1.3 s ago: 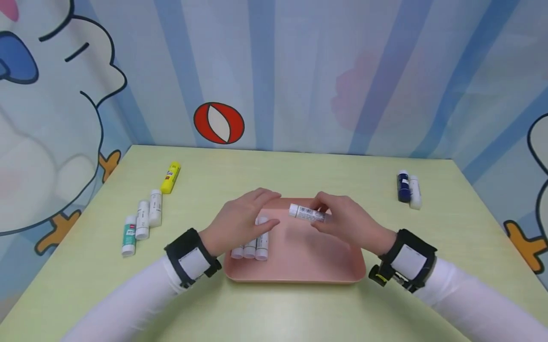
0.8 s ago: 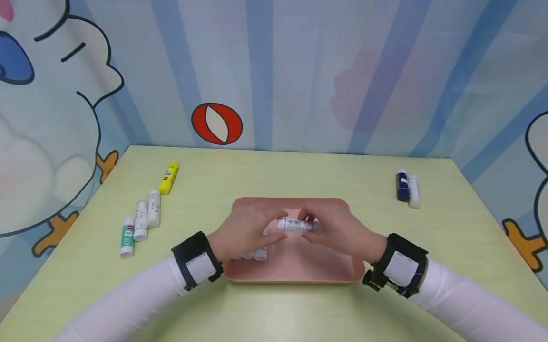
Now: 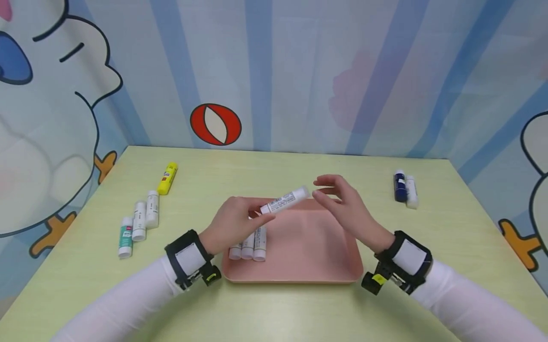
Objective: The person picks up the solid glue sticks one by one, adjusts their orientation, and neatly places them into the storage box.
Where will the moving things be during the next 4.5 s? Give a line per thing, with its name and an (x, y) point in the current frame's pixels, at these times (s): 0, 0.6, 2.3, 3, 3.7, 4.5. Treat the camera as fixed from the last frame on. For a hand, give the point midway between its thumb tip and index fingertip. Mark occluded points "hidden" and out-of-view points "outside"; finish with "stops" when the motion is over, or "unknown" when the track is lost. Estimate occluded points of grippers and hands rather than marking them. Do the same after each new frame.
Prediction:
white glue stick with barcode label: (285, 200) (294, 205) (276, 238) stops
left hand: (276, 208) (286, 213) (236, 223) stops
right hand: (311, 186) (301, 193) (273, 218) (269, 220) (290, 192) (377, 170)

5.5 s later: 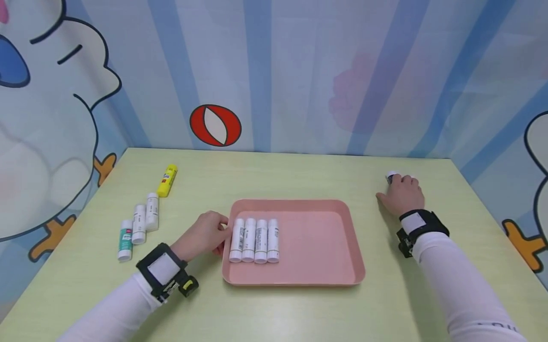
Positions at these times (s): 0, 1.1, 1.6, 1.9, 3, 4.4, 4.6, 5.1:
navy blue glue stick: (393, 184) (379, 182) (346, 190) (323, 207) (297, 231) (296, 207) (304, 202) (298, 222)
left hand: (237, 228) (237, 225) (240, 198) (264, 201) (284, 233) (286, 214) (272, 214) (238, 218)
right hand: (378, 186) (366, 181) (335, 189) (315, 204) (292, 229) (303, 197) (308, 191) (299, 201)

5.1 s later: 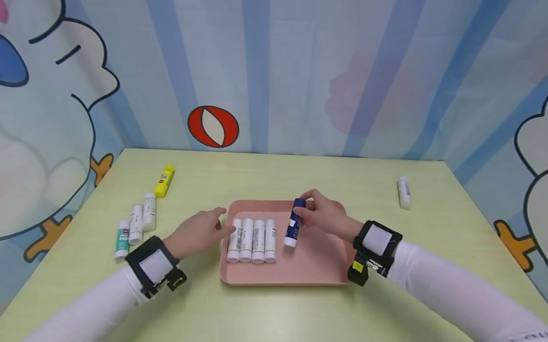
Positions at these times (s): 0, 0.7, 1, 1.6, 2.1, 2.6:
navy blue glue stick: (295, 222) (286, 239) (283, 240) stops
left hand: (235, 219) (235, 229) stops
right hand: (296, 202) (283, 218) (279, 221) (279, 218) (321, 175) unknown

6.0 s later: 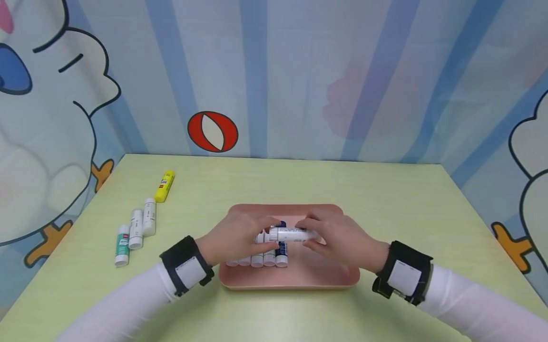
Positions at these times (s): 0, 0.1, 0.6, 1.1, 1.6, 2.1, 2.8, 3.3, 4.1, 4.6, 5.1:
white glue stick with small print: (291, 235) (290, 236) (292, 224) (290, 213) (297, 208) (319, 207) (331, 234) (337, 239) stops
left hand: (279, 232) (279, 235) (282, 226) (285, 216) (277, 218) (234, 216) (231, 236) stops
right hand: (298, 233) (297, 234) (297, 217) (297, 204) (304, 196) (322, 189) (322, 213) (324, 216) (331, 212) (338, 230) (338, 236)

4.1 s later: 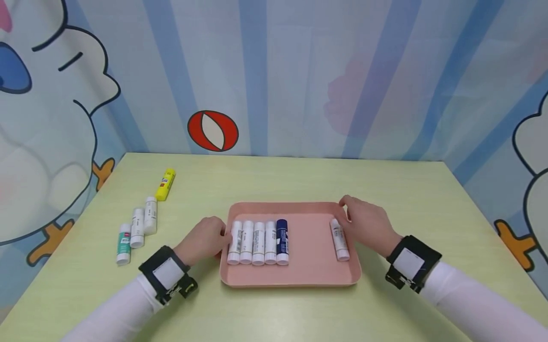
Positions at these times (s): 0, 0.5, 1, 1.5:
right hand: (332, 210) (339, 228) (339, 234) unknown

